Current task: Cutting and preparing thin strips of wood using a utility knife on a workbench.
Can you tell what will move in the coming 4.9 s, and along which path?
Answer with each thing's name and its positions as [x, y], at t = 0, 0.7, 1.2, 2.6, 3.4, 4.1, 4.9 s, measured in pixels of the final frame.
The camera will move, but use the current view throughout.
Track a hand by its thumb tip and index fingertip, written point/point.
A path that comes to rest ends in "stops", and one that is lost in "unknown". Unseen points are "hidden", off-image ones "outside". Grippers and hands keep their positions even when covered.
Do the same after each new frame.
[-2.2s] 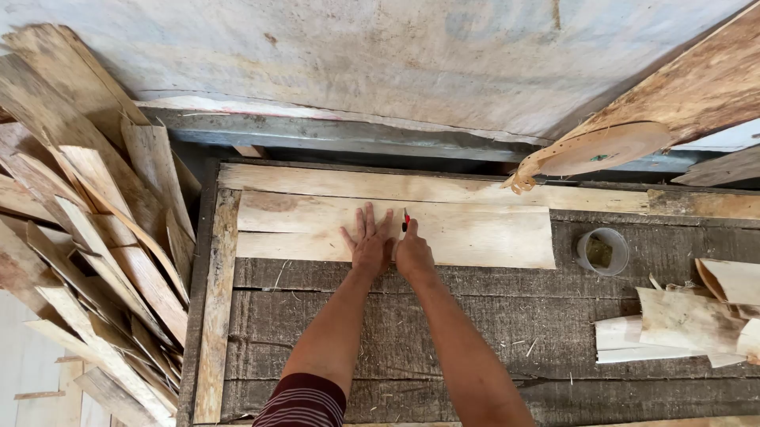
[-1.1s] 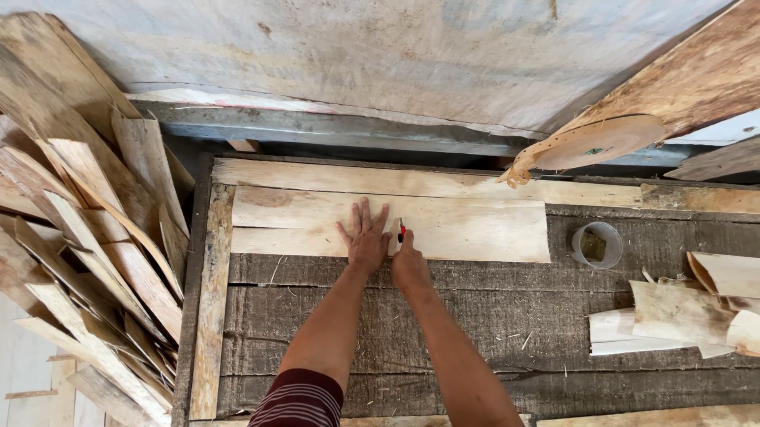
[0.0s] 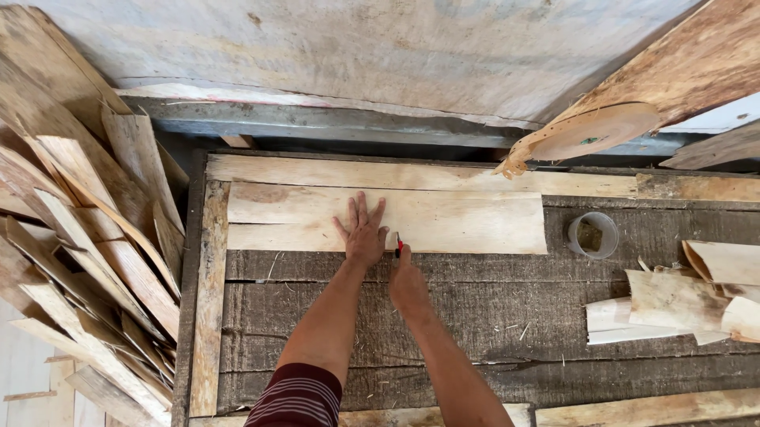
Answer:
red utility knife: [399, 247] [400, 265] [408, 273] [461, 209] [465, 195] [464, 193] [491, 193]
left hand: [385, 228]/[382, 199] [385, 228]/[383, 200] [384, 230]/[383, 200] [390, 253]/[381, 200] stops
right hand: [398, 268]/[411, 246] [396, 289]/[412, 264] [407, 291]/[417, 271] [460, 222]/[468, 207] [466, 209]/[474, 191] [466, 208]/[476, 191] [487, 204]/[488, 200]

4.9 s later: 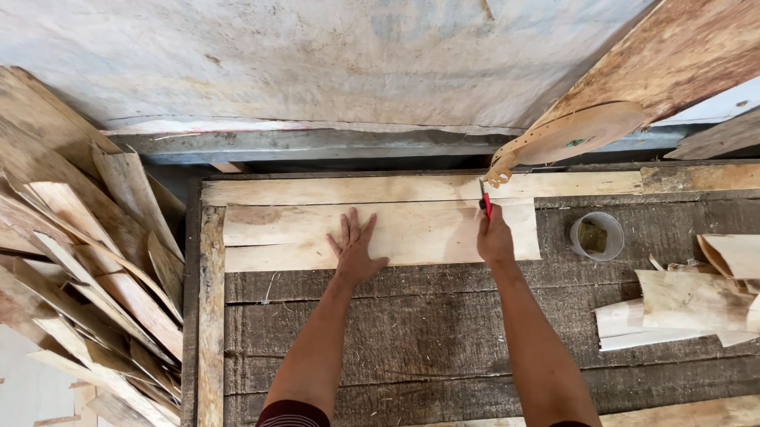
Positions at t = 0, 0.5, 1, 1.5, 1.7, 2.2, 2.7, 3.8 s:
red utility knife: [486, 203] [492, 218] [490, 216] [483, 218] [489, 218] [479, 217] [474, 215] [471, 229]
left hand: [387, 265]/[373, 215] [387, 264]/[374, 215] [445, 245]/[440, 214] [453, 248]/[446, 214] stops
right hand: [482, 214]/[483, 209] [494, 230]/[498, 215] [493, 228]/[499, 212] [488, 230]/[494, 212] [490, 230]/[495, 213] [478, 230]/[489, 204] [475, 235]/[484, 206] [469, 249]/[483, 219]

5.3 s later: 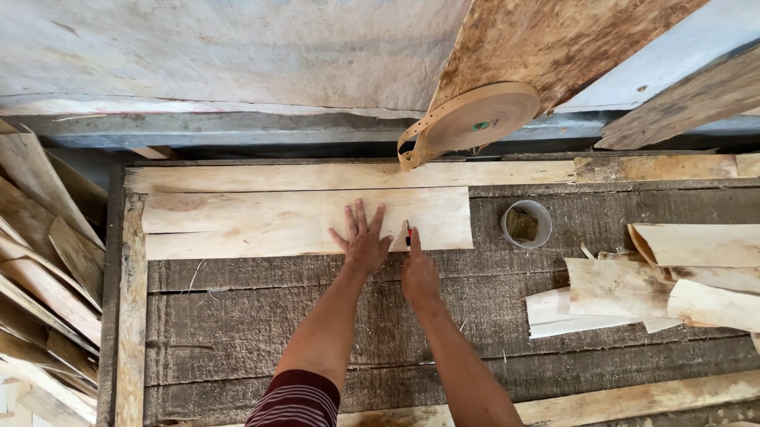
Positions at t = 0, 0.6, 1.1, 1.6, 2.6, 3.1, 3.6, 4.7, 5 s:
red utility knife: [408, 237] [411, 253] [413, 270] [414, 217] [407, 209] [408, 220] [409, 235] [439, 220] [444, 198]
right hand: [408, 258]/[418, 228] [411, 274]/[422, 242] [412, 294]/[425, 260] [414, 234]/[424, 206] [408, 223]/[418, 199] [409, 236]/[418, 210] [411, 254]/[419, 226] [434, 236]/[446, 215] [442, 209]/[453, 189]

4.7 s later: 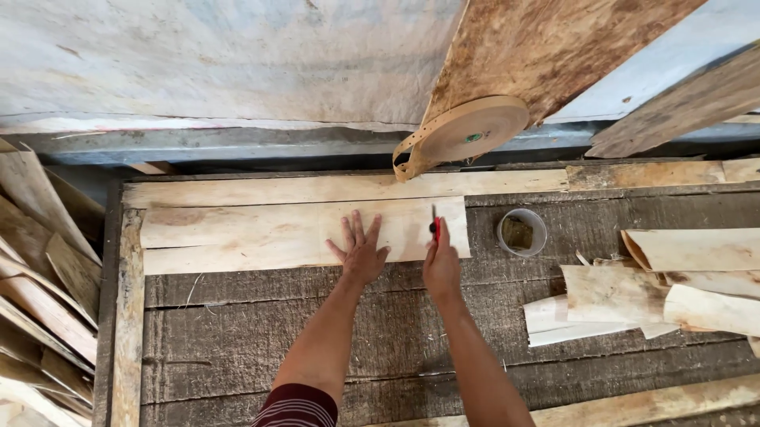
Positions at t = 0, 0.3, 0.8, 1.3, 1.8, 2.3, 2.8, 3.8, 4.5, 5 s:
red utility knife: [436, 227] [441, 205] [438, 207] [437, 210] [411, 237] [341, 234] [344, 227] [343, 235] [343, 232] [252, 230]
left hand: [388, 249]/[378, 215] [387, 248]/[376, 214] [387, 248]/[375, 214] [378, 242]/[361, 214] [313, 269]/[293, 247] [244, 270]/[226, 246] [229, 253]/[216, 225] [253, 252]/[238, 224] [243, 251]/[230, 224] [238, 254]/[232, 224]
right hand: [432, 243]/[443, 222] [439, 216]/[450, 196] [439, 221]/[446, 198] [438, 224]/[444, 200] [412, 249]/[419, 225] [340, 248]/[347, 226] [344, 241]/[350, 218] [342, 249]/[350, 228] [339, 249]/[349, 227] [252, 250]/[260, 217]

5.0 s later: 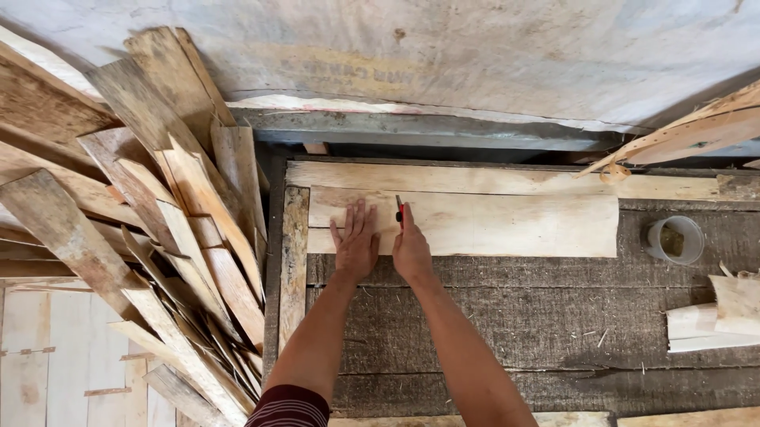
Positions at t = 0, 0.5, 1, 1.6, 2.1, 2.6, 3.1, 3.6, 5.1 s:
red utility knife: [401, 213] [392, 207] [389, 210] [390, 228] [389, 238] [389, 252] [393, 273] [444, 221] [489, 222]
left hand: [376, 236]/[373, 205] [375, 236]/[373, 205] [375, 235]/[372, 205] [374, 235]/[372, 205] [375, 235]/[373, 206] [376, 234]/[373, 206] [377, 235]/[375, 208] [377, 232]/[375, 205] [454, 243]/[454, 213]
right hand: [400, 234]/[410, 201] [390, 228]/[401, 197] [383, 230]/[399, 198] [391, 251]/[401, 217] [389, 260]/[401, 226] [389, 276]/[400, 242] [390, 297]/[402, 262] [443, 236]/[450, 217] [488, 238]/[491, 219]

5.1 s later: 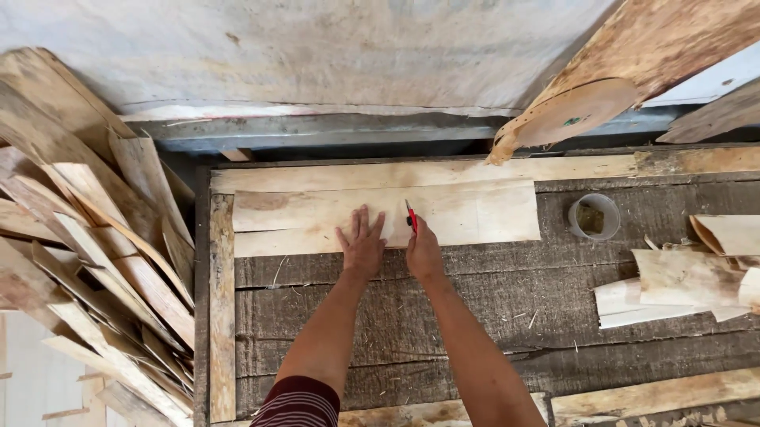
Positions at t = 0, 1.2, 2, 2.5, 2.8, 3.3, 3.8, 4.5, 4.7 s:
red utility knife: [412, 218] [394, 205] [393, 205] [393, 216] [393, 223] [396, 237] [395, 252] [394, 264] [396, 268]
right hand: [412, 234]/[414, 215] [396, 220]/[404, 195] [395, 223]/[402, 194] [395, 234]/[404, 205] [387, 247]/[403, 212] [396, 258]/[405, 230] [397, 271]/[404, 240] [395, 285]/[404, 253] [398, 291]/[406, 260]

